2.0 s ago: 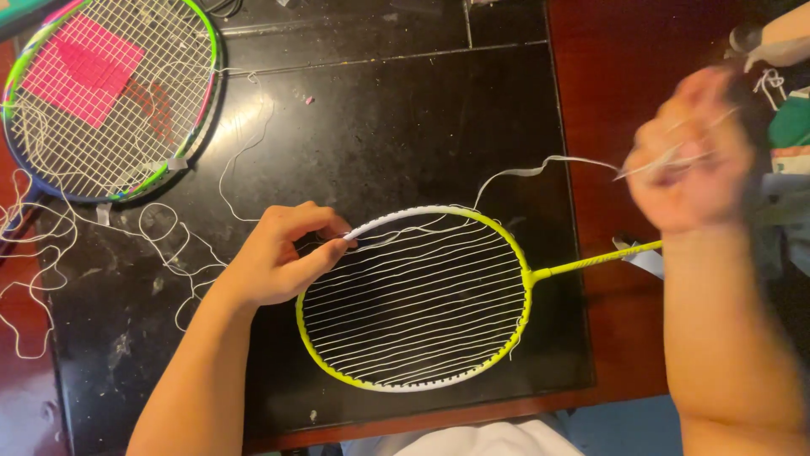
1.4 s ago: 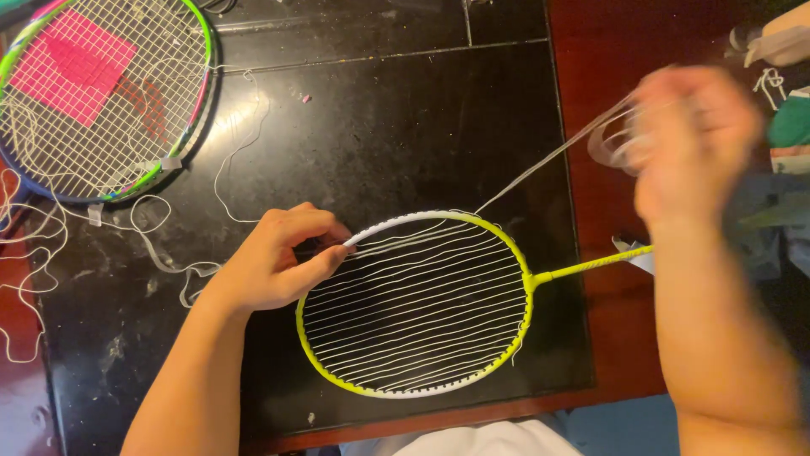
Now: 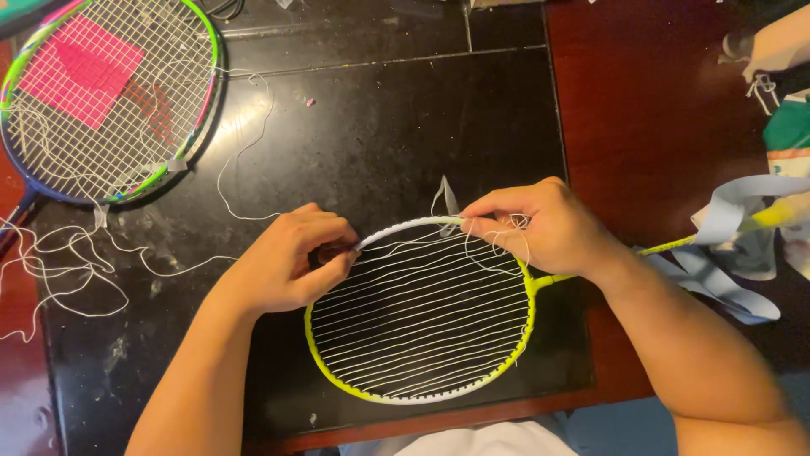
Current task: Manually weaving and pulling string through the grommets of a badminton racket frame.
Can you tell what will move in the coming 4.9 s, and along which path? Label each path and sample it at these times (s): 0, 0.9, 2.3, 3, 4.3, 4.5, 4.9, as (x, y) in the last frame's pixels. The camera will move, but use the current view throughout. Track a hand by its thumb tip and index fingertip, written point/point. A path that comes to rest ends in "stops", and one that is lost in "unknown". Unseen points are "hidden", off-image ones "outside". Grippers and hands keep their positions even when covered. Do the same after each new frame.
long white racket string: (496, 236) (492, 217) (640, 141) (527, 125) (650, 136) (542, 171) (550, 166)
right hand: (476, 227)/(468, 214) (475, 225)/(467, 214) (677, 76)/(687, 86) (596, 125)/(595, 123) (673, 119)/(666, 137) (532, 218)/(536, 220) (535, 163)/(536, 158)

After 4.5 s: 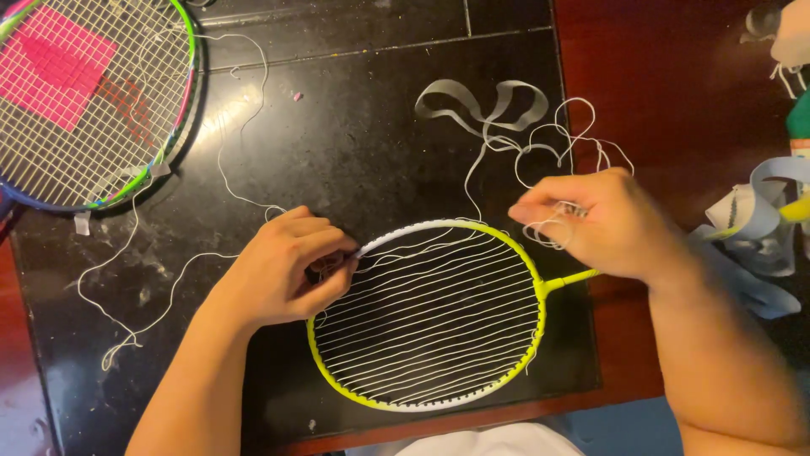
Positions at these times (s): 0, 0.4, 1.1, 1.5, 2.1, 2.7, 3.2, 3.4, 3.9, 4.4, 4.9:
long white racket string: (544, 165) (553, 160) (649, 118) (529, 157) (519, 157) (516, 153) (512, 152) (511, 151) (514, 150) (513, 151) (552, 131)
left hand: (345, 273)/(348, 256) (343, 275)/(347, 259) (343, 275)/(349, 256) (346, 269)/(350, 252) (310, 240)/(309, 230) (307, 234)/(290, 231) (326, 265)/(320, 243) (339, 264)/(315, 253) (333, 255)/(330, 247) (246, 203)/(238, 192) (353, 260)/(350, 250)
right hand: (534, 215)/(538, 217) (537, 157)/(538, 151) (673, 81)/(661, 88) (504, 226)/(486, 208) (495, 201)/(491, 201) (496, 195)/(493, 200) (497, 197)/(490, 198) (496, 198)/(491, 197) (497, 198)/(492, 198) (497, 200)/(491, 198) (562, 145)/(555, 158)

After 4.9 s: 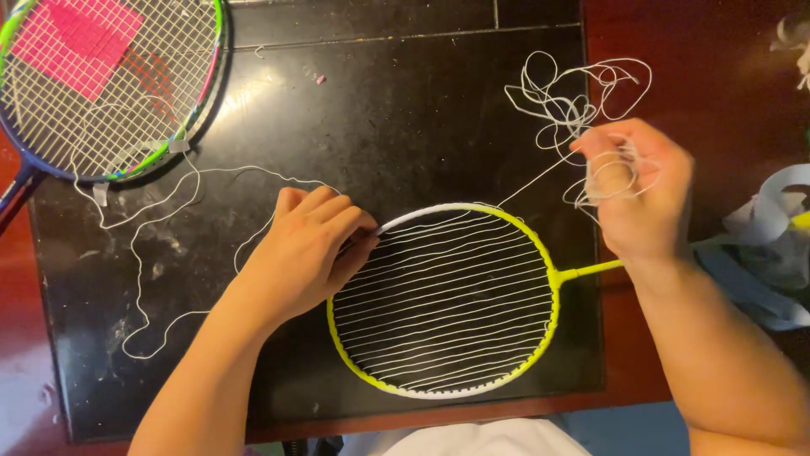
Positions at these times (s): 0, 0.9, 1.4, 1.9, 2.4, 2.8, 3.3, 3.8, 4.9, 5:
long white racket string: (580, 127) (552, 144) (601, 126) (547, 154) (605, 123) (543, 146) (659, 106) (559, 116) (670, 84) (666, 84)
left hand: (372, 244)/(369, 234) (363, 249)/(365, 230) (366, 247)/(371, 227) (363, 259)/(373, 240) (364, 246)/(372, 228) (364, 255)/(375, 234) (365, 249)/(375, 231) (365, 257)/(376, 235) (363, 251)/(374, 232) (363, 249)/(372, 231)
right hand: (588, 141)/(580, 154) (520, 201)/(512, 193) (574, 159)/(603, 135) (541, 193)/(536, 193) (602, 154)/(609, 152) (561, 178)/(550, 174) (603, 153)/(629, 153) (663, 111)/(664, 114) (773, 89)/(763, 97) (766, 89)/(756, 106)

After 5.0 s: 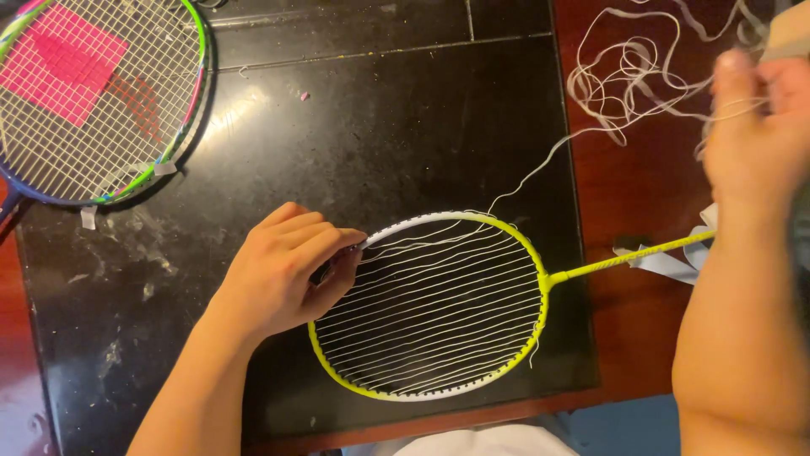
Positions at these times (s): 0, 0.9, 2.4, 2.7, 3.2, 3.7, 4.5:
yellow and white badminton racket: (458, 299) (472, 290) (457, 306) (456, 302) (464, 306) stops
long white racket string: (639, 82) (639, 98) (566, 138) (568, 133) (565, 138) (562, 141) (548, 153)
left hand: (351, 260)/(359, 241) (353, 269)/(357, 247) (365, 252)/(364, 240) (366, 252)/(363, 242) (335, 276)/(341, 264) (323, 293)/(334, 271) (321, 296)/(334, 276)
right hand: (734, 84)/(726, 100) (772, 68)/(774, 63) (513, 189)/(534, 200) (524, 184)/(543, 197) (524, 188)/(533, 198) (521, 193)/(523, 199) (512, 241)/(511, 227)

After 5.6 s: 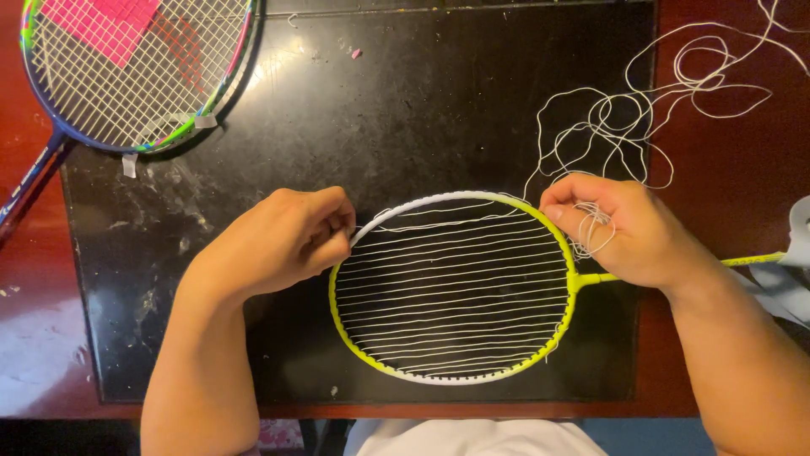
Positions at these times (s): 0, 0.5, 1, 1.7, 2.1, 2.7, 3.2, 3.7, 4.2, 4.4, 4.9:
yellow and white badminton racket: (482, 285) (486, 284) (487, 284) (482, 281) (480, 281) (483, 291) (483, 289) (487, 291) (489, 295) (497, 291) (496, 271)
left hand: (342, 243)/(342, 229) (347, 242)/(346, 232) (355, 236)/(352, 233) (354, 228)/(372, 213) (371, 201)/(366, 205) (380, 205)/(377, 215) (366, 204)/(359, 212) (384, 227)/(381, 221) (382, 240)/(388, 225) (384, 246)/(386, 233) (387, 215)/(394, 199)
right hand: (552, 215)/(540, 215) (549, 208)/(531, 206) (536, 202)/(530, 204) (544, 188)/(534, 202) (544, 190)/(532, 202) (527, 197)/(513, 205) (545, 186)/(538, 196) (587, 167)/(580, 170) (577, 177)/(571, 168) (590, 161)/(584, 158) (598, 132)/(591, 133)

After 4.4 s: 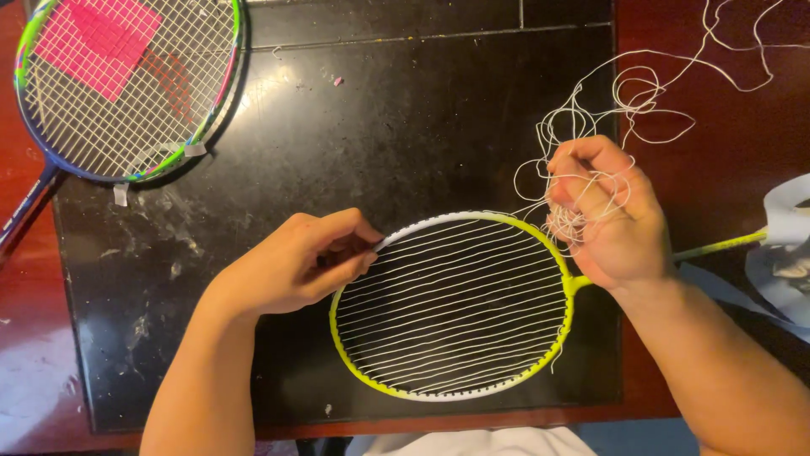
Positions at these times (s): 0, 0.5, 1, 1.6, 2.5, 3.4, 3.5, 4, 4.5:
yellow and white badminton racket: (481, 300) (479, 280) (440, 262) (453, 265) (459, 261) (455, 257) (456, 259) stops
long white racket string: (576, 152) (582, 147) (605, 145) (582, 152) (563, 167) (537, 147) stops
left hand: (369, 260)/(371, 247) (371, 229)/(377, 214) (334, 205)/(343, 186) (518, 283)/(519, 257) (470, 224)/(487, 216) (425, 199)/(430, 182) (418, 197)/(422, 180) (328, 149)/(326, 123) (337, 146)/(338, 123)
right hand: (565, 170)/(559, 167) (570, 143)/(564, 143) (640, 213)/(640, 161) (559, 278)/(554, 225) (551, 262)/(550, 222) (554, 261)/(557, 254) (553, 259)/(559, 255) (556, 252)/(552, 241) (544, 244)/(536, 231)

